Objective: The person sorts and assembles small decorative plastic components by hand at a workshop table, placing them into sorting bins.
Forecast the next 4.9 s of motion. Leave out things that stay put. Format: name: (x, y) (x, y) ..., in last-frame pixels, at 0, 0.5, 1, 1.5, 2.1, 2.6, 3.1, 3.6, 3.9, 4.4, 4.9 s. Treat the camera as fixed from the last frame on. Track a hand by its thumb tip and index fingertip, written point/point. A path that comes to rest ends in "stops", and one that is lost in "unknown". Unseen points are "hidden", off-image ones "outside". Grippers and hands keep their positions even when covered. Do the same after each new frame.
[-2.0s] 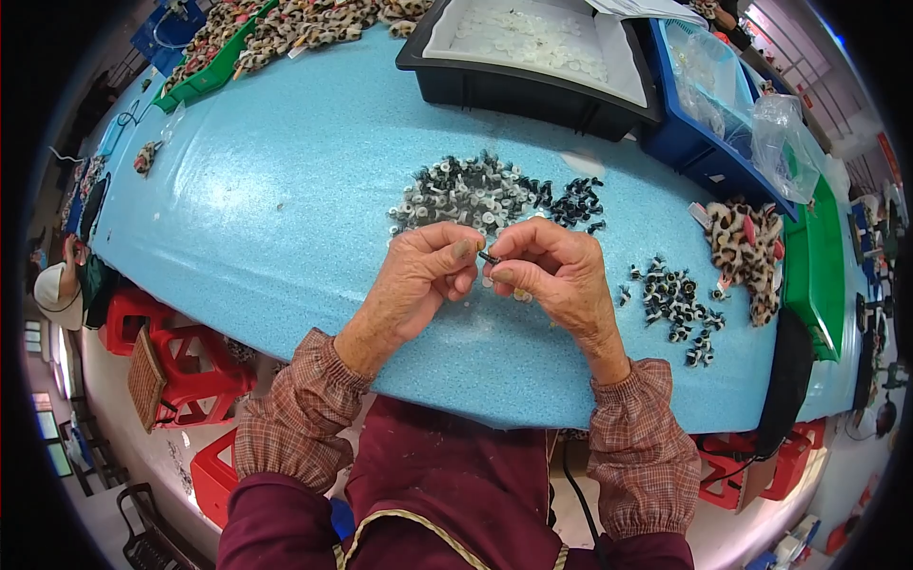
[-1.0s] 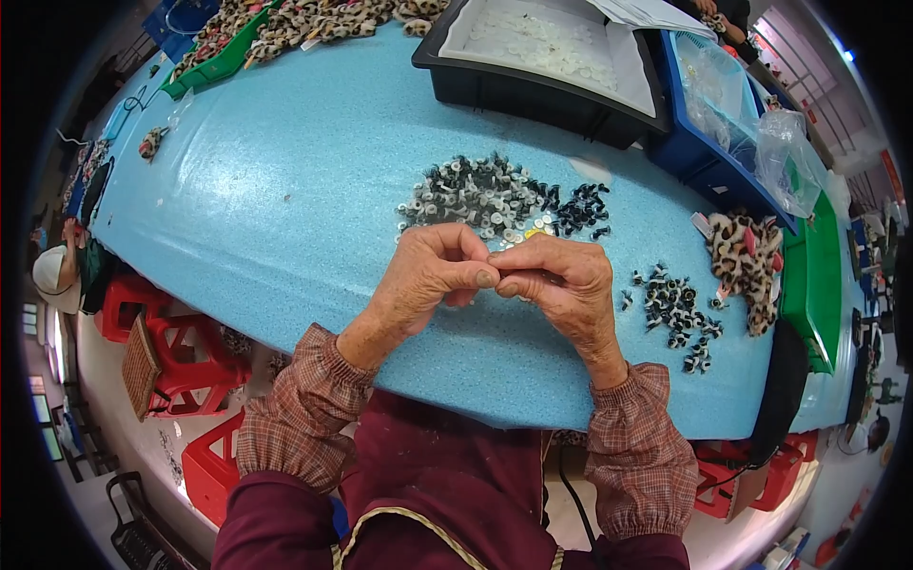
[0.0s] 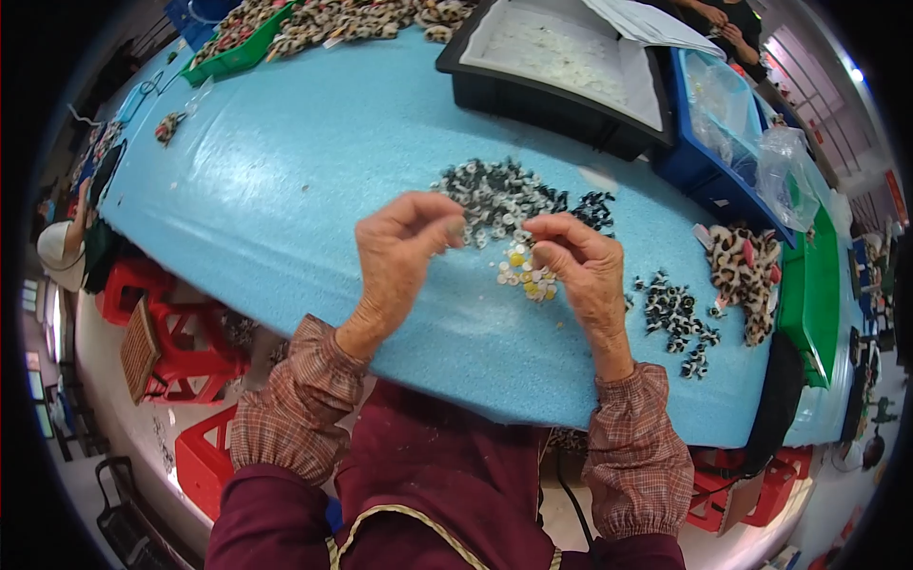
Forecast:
small black plastic stud: (529, 239) (526, 241) (516, 255) (508, 249) (542, 231) (525, 235) (653, 351) (682, 350) (659, 334) hidden hidden
clear plastic cap: hidden (425, 250) (494, 248) (505, 251) (542, 229) hidden hidden hidden hidden hidden hidden
left hand: (459, 226)/(459, 215) (418, 258)/(416, 241) (481, 251)/(478, 242) (496, 255)/(491, 246) (469, 221)/(463, 209) (468, 212)/(463, 200) (463, 207)/(460, 198) (460, 202)/(453, 194) (464, 203)/(457, 197) (440, 202)/(443, 200) (500, 278)/(504, 266)
right hand: (531, 243)/(526, 230) (532, 242)/(528, 232) (521, 255)/(519, 243) (513, 259)/(504, 237) (548, 226)/(536, 221) (530, 233)/(520, 230) (656, 353)/(657, 347) (689, 346)/(682, 339) (662, 333)/(661, 331) (631, 249)/(629, 237) (610, 236)/(611, 229)

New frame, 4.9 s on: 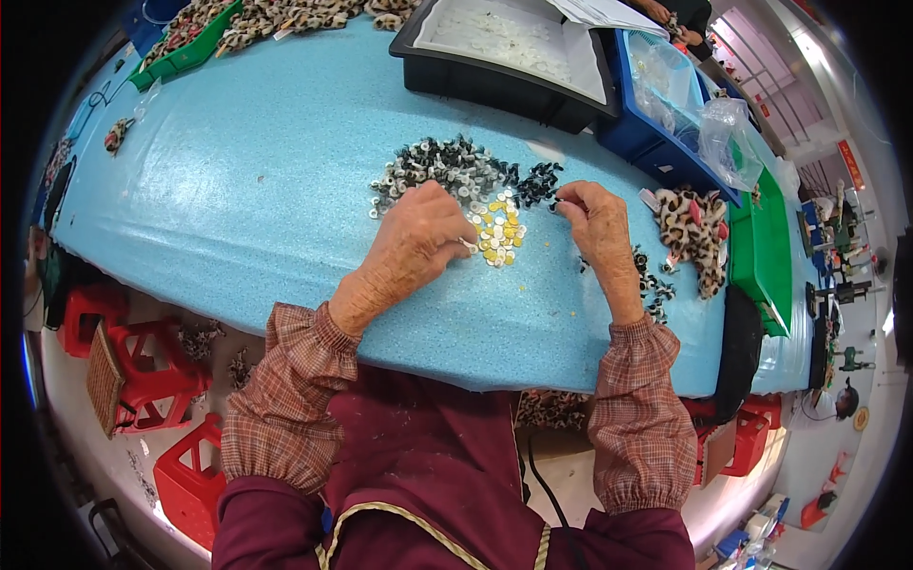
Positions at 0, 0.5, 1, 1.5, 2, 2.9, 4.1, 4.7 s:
small black plastic stud: (553, 205) (526, 188) (503, 214) (497, 210) (499, 212) (501, 216) (492, 219) hidden
left hand: (461, 250)/(465, 238) (466, 260)/(468, 248) (476, 210)/(475, 216) (479, 198)/(483, 205) (475, 239)/(463, 238) (425, 228)/(426, 217) (463, 192)/(465, 178) (473, 187)/(467, 162)
right hand: (562, 204)/(562, 198) (531, 189)/(531, 184) (512, 215)/(506, 211) (502, 211)/(500, 207) (483, 238)/(476, 234) (504, 215)/(502, 202) (496, 218)/(492, 209) (526, 189)/(520, 193)

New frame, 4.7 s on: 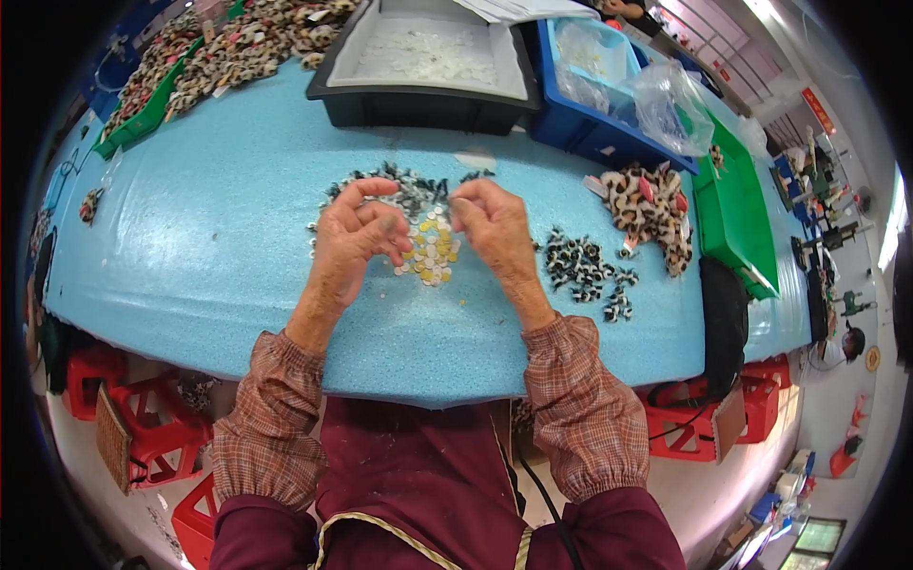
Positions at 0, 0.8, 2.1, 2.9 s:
small black plastic stud: hidden hidden (447, 216) (419, 224)
left hand: (393, 213)/(390, 189) (383, 201)/(378, 202) (411, 237)/(412, 227) (408, 221)/(408, 217)
right hand: (454, 203)/(449, 207) (489, 213)/(493, 202) (452, 211)/(445, 202) (419, 228)/(417, 226)

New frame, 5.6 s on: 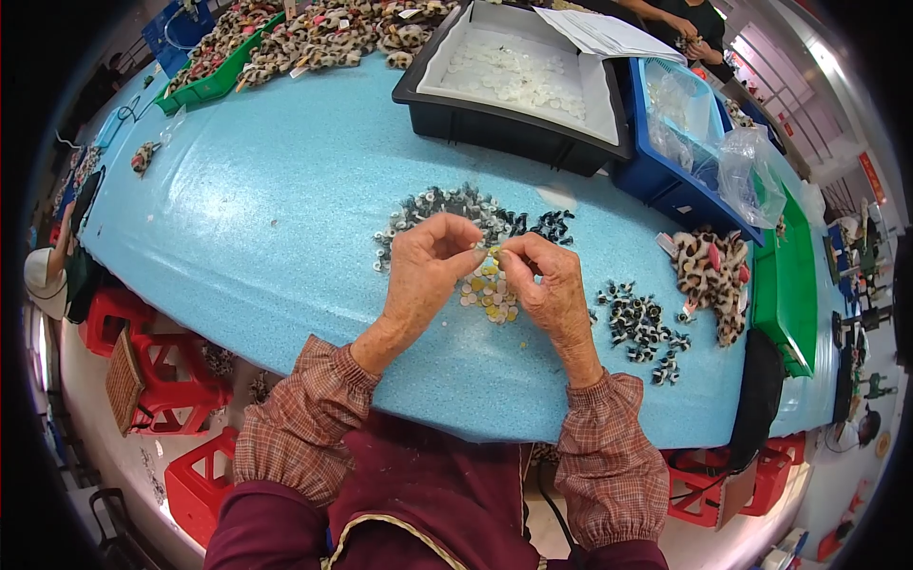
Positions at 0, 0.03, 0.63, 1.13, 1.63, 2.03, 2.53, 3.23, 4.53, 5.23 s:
left hand: (472, 244)/(476, 240) (472, 243)/(475, 239) (483, 245)/(486, 245) (486, 250)/(489, 251) (475, 250)/(472, 249) (426, 282)/(427, 265) (439, 281)/(441, 269) (452, 273)/(466, 270) (479, 248)/(475, 223) (456, 216)/(449, 192)

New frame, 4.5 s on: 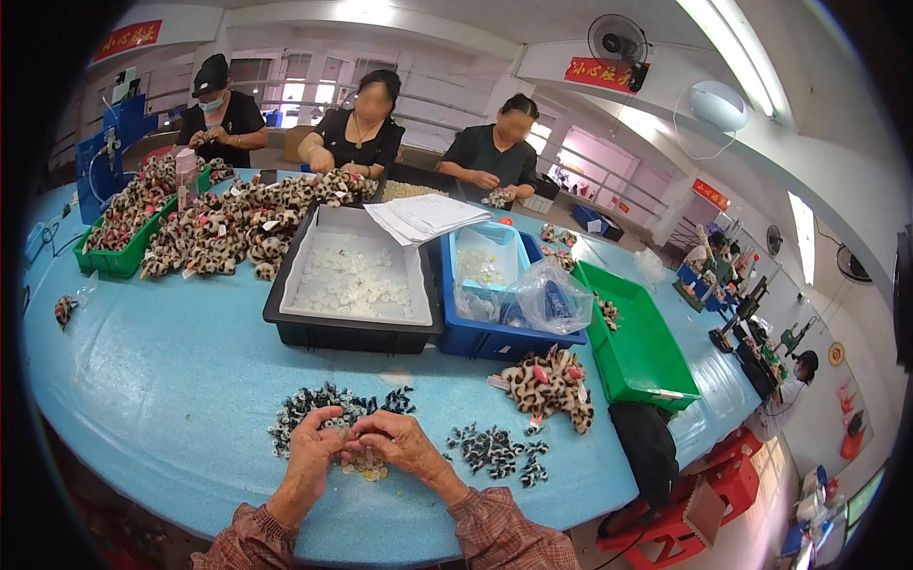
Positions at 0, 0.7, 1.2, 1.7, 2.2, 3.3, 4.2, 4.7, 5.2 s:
small black plastic stud: hidden hidden hidden (411, 405) (398, 412) (371, 440) (380, 433) (380, 424) (369, 443)
left hand: (344, 428)/(338, 409) (321, 406)/(313, 389) (327, 411)/(319, 394) (334, 417)/(331, 416) (354, 443)/(351, 439) (360, 440)/(359, 438) (331, 430)/(327, 423) (339, 444)/(337, 437) (357, 443)/(356, 436)
right hand: (363, 436)/(354, 425) (352, 434)/(352, 434) (494, 425)/(498, 422) (417, 408)/(414, 402) (405, 413)/(398, 406) (375, 441)/(373, 434) (381, 435)/(381, 431) (384, 425)/(383, 418) (375, 444)/(373, 436)

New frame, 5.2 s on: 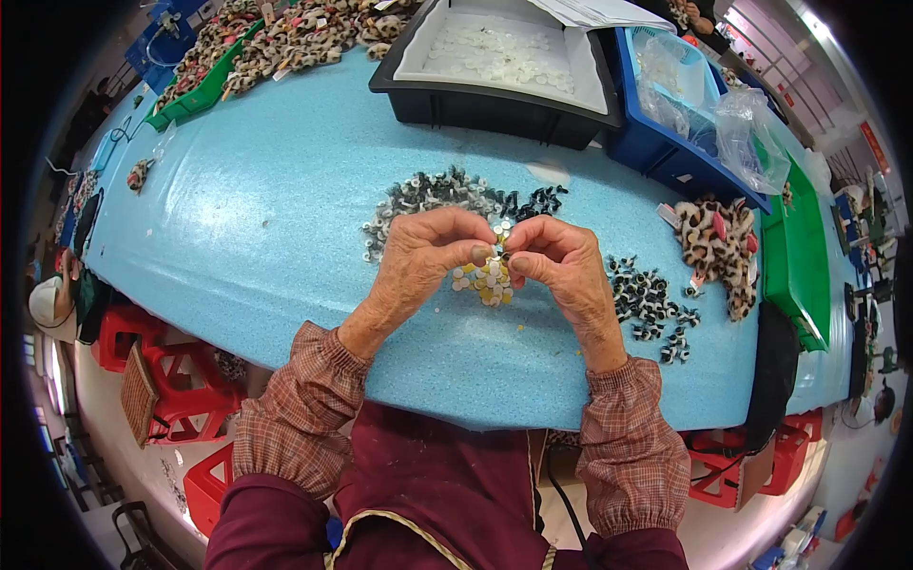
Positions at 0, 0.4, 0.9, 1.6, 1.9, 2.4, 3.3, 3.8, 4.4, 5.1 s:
small black plastic stud: hidden hidden hidden hidden hidden (533, 226) (546, 214) (529, 227) (525, 229) (498, 250)
left hand: (486, 251)/(486, 241) (494, 236)/(495, 227) (475, 245)/(474, 215) (443, 195)/(436, 176) (456, 197)/(449, 180) (475, 223)/(474, 220) (479, 285)/(482, 272) (477, 279)/(483, 266) (478, 272)/(486, 262) (474, 237)/(468, 226)
right hand: (511, 256)/(509, 244) (510, 249)/(509, 231) (497, 260)/(498, 244) (624, 238)/(620, 240) (656, 261)/(658, 255) (543, 230)/(540, 219) (552, 220)/(550, 209) (538, 228)/(540, 218) (534, 228)/(539, 222) (503, 258)/(504, 246)

